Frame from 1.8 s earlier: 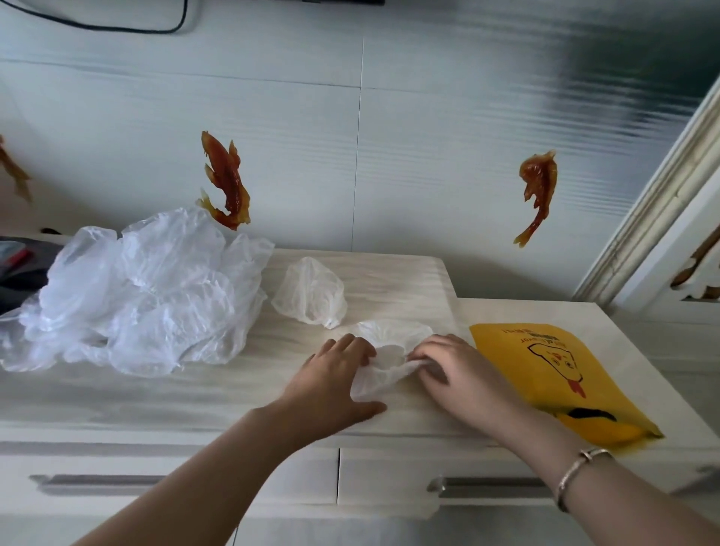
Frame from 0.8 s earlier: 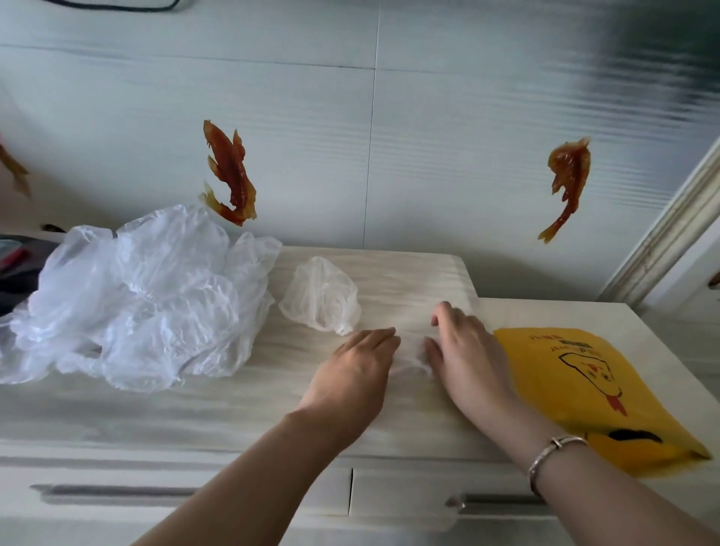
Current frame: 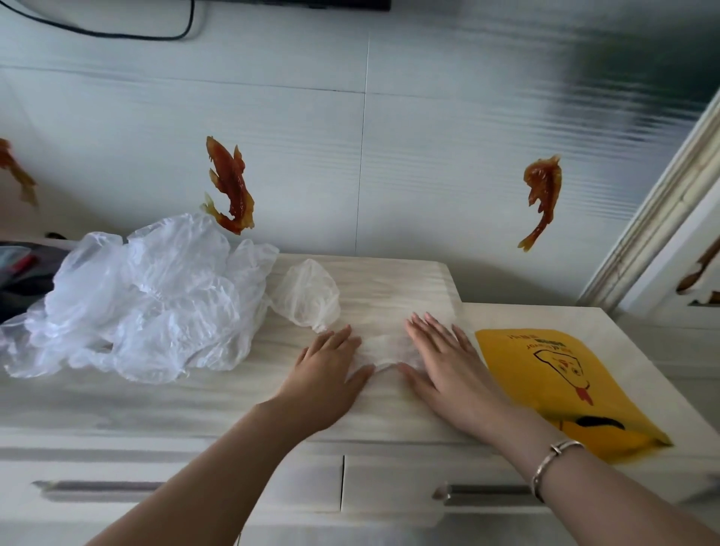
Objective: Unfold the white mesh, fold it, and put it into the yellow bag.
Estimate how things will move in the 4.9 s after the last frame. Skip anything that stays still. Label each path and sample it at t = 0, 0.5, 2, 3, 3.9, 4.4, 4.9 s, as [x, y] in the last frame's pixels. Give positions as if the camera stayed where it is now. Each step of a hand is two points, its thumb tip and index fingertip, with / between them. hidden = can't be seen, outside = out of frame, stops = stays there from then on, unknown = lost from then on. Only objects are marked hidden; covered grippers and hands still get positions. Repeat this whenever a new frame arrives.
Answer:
white mesh cover: [385, 350] [397, 372] [409, 350] [419, 348] [517, 381] [608, 417] hidden
left hand: [370, 362]/[360, 331] [335, 387]/[362, 386] [384, 362]/[381, 355] [399, 347]/[392, 348] [491, 361]/[490, 354] [564, 422]/[550, 424] [543, 364]/[547, 351]
right hand: [396, 360]/[403, 315] [398, 413]/[378, 367] [412, 390]/[403, 356] [427, 351]/[435, 327] [524, 380]/[532, 347] [624, 406]/[605, 411] [575, 378]/[557, 355]

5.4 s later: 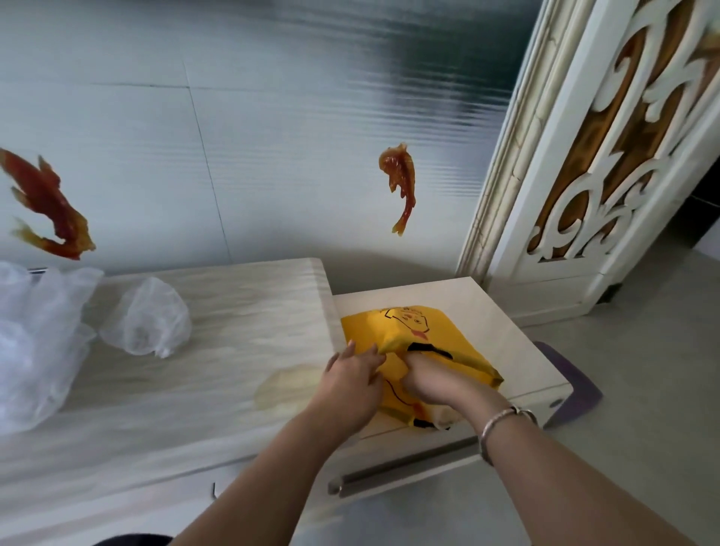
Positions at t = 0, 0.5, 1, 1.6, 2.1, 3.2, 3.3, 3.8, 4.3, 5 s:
white mesh cover: [148, 319] [148, 319] [148, 319] [187, 322] [233, 353] [233, 356] [235, 358] [267, 391] [245, 354] [264, 372]
left hand: [378, 367]/[387, 345] [336, 383]/[368, 369] [101, 383]/[148, 361] [123, 319]/[121, 301] [181, 328]/[195, 335] [149, 307]/[165, 315] [148, 313]/[163, 321] [211, 326]/[223, 354] [157, 327]/[139, 333] [241, 388]/[230, 333]
right hand: [399, 367]/[384, 362] [417, 369]/[377, 371] [197, 350]/[165, 346] [215, 314]/[181, 310] [233, 325]/[224, 307] [230, 315]/[222, 339] [253, 311]/[242, 319] [218, 314]/[219, 319] [257, 320]/[253, 331] [241, 395]/[266, 333]

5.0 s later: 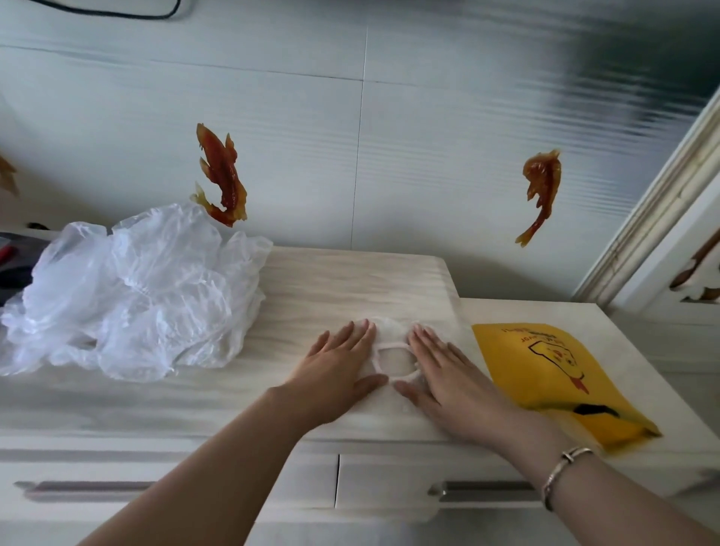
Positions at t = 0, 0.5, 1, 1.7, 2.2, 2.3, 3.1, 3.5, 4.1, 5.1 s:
white mesh cover: [394, 360] [399, 370] [404, 347] [411, 349] [390, 352] [387, 351] [413, 355] [412, 348] [409, 341] [416, 343]
left hand: [386, 372]/[374, 317] [371, 355]/[379, 330] [391, 368]/[383, 347] [360, 360]/[389, 340] [382, 353]/[384, 320] [377, 356]/[376, 322] [367, 377]/[379, 368] [391, 384]/[401, 359] [397, 350]/[388, 361] [406, 364]/[409, 342]
right hand: [392, 380]/[407, 324] [430, 408]/[411, 348] [435, 340]/[431, 361] [429, 336]/[436, 324] [398, 359]/[399, 318] [395, 361]/[397, 319] [411, 405]/[393, 361] [416, 371]/[409, 367] [421, 346]/[440, 348] [424, 353]/[415, 346]

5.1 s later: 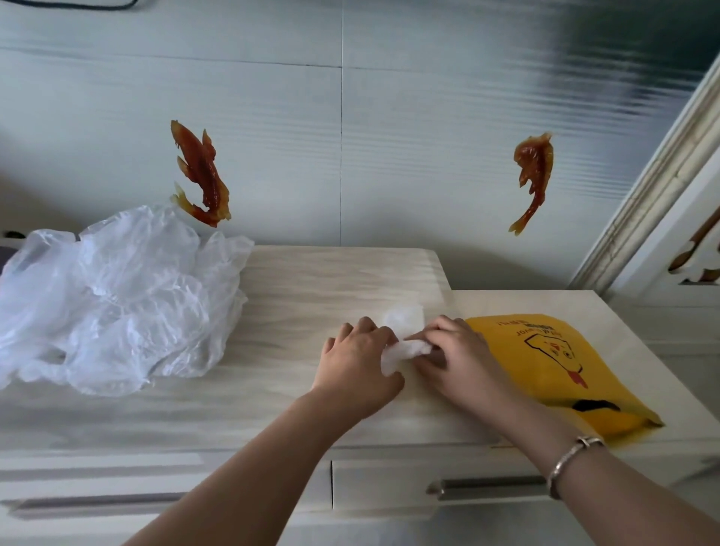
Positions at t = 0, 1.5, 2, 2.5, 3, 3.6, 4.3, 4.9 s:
white mesh cover: [405, 341] [393, 330] [555, 383] [560, 426] hidden hidden hidden hidden
yellow bag with cartoon print: [561, 374] [561, 374] [561, 374] [578, 374] [552, 366] [566, 380] [547, 372] [551, 372]
left hand: [395, 364]/[398, 340] [359, 341]/[382, 327] [483, 377]/[508, 375] [545, 390]/[545, 374] [525, 387]/[533, 372] [524, 405]/[538, 390] [489, 399]/[513, 397] [493, 399]/[515, 397]
right hand: [414, 350]/[405, 343] [403, 319]/[409, 321] [589, 381]/[573, 393] [559, 430]/[531, 414] [540, 386]/[533, 387] [587, 440]/[548, 405] [563, 444]/[547, 441] [558, 439]/[536, 434]

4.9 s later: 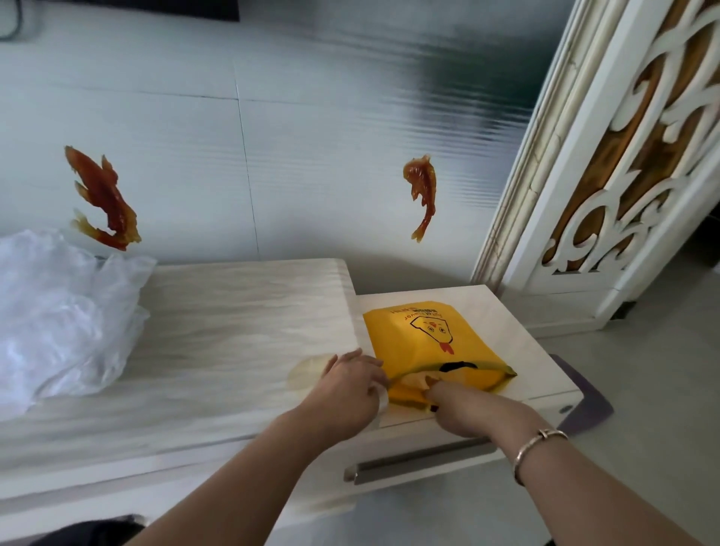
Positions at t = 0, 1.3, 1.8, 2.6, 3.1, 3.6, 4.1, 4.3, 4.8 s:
white mesh cover: hidden [90, 327] [175, 305] [284, 325] [283, 323] [310, 365] [312, 360] [303, 358] [293, 355]
left hand: [374, 378]/[397, 374] [73, 354]/[94, 317] [159, 325]/[169, 304] [264, 312]/[270, 315] [235, 295]/[235, 303] [281, 324]/[263, 331] [241, 323]/[242, 309] [277, 332]/[279, 307] [299, 373]/[273, 324]
right hand: [437, 406]/[423, 406] [178, 313]/[145, 295] [203, 324]/[206, 287] [284, 300]/[291, 289] [322, 288]/[310, 297] [304, 293]/[303, 307] [322, 302]/[328, 289] [315, 317]/[303, 291] [297, 346]/[301, 311]

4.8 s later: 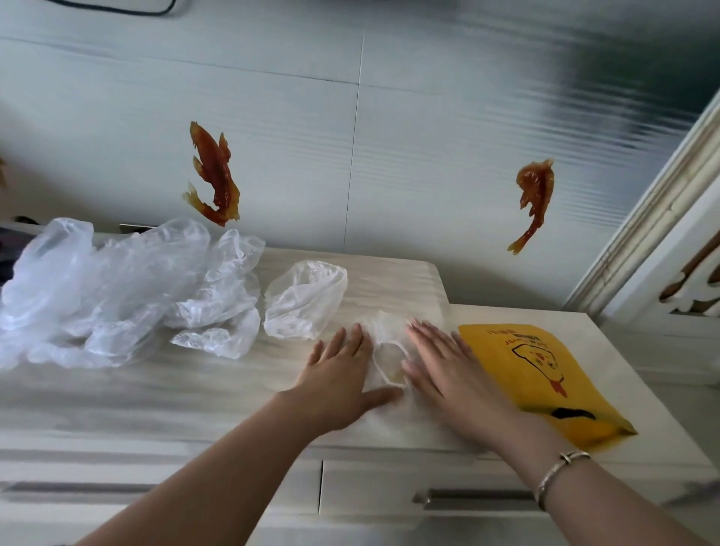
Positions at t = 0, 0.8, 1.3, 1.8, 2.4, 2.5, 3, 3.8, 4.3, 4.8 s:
white mesh cover: [391, 366] [410, 365] [403, 355] [407, 346] [392, 350] [389, 349] [388, 356] [386, 363] [385, 344] [377, 342]
left hand: [398, 388]/[369, 327] [427, 427]/[396, 352] [362, 340]/[359, 373] [368, 348]/[389, 320] [391, 363]/[384, 321] [391, 366]/[379, 320] [357, 355]/[374, 350] [348, 396]/[387, 371] [381, 361]/[377, 367] [365, 351]/[360, 376]
right hand: [402, 360]/[403, 319] [434, 382]/[433, 392] [441, 334]/[438, 350] [426, 331]/[434, 336] [396, 354]/[401, 319] [395, 358]/[400, 319] [411, 370]/[400, 330] [397, 395]/[384, 365] [388, 364]/[394, 361] [394, 345]/[406, 341]

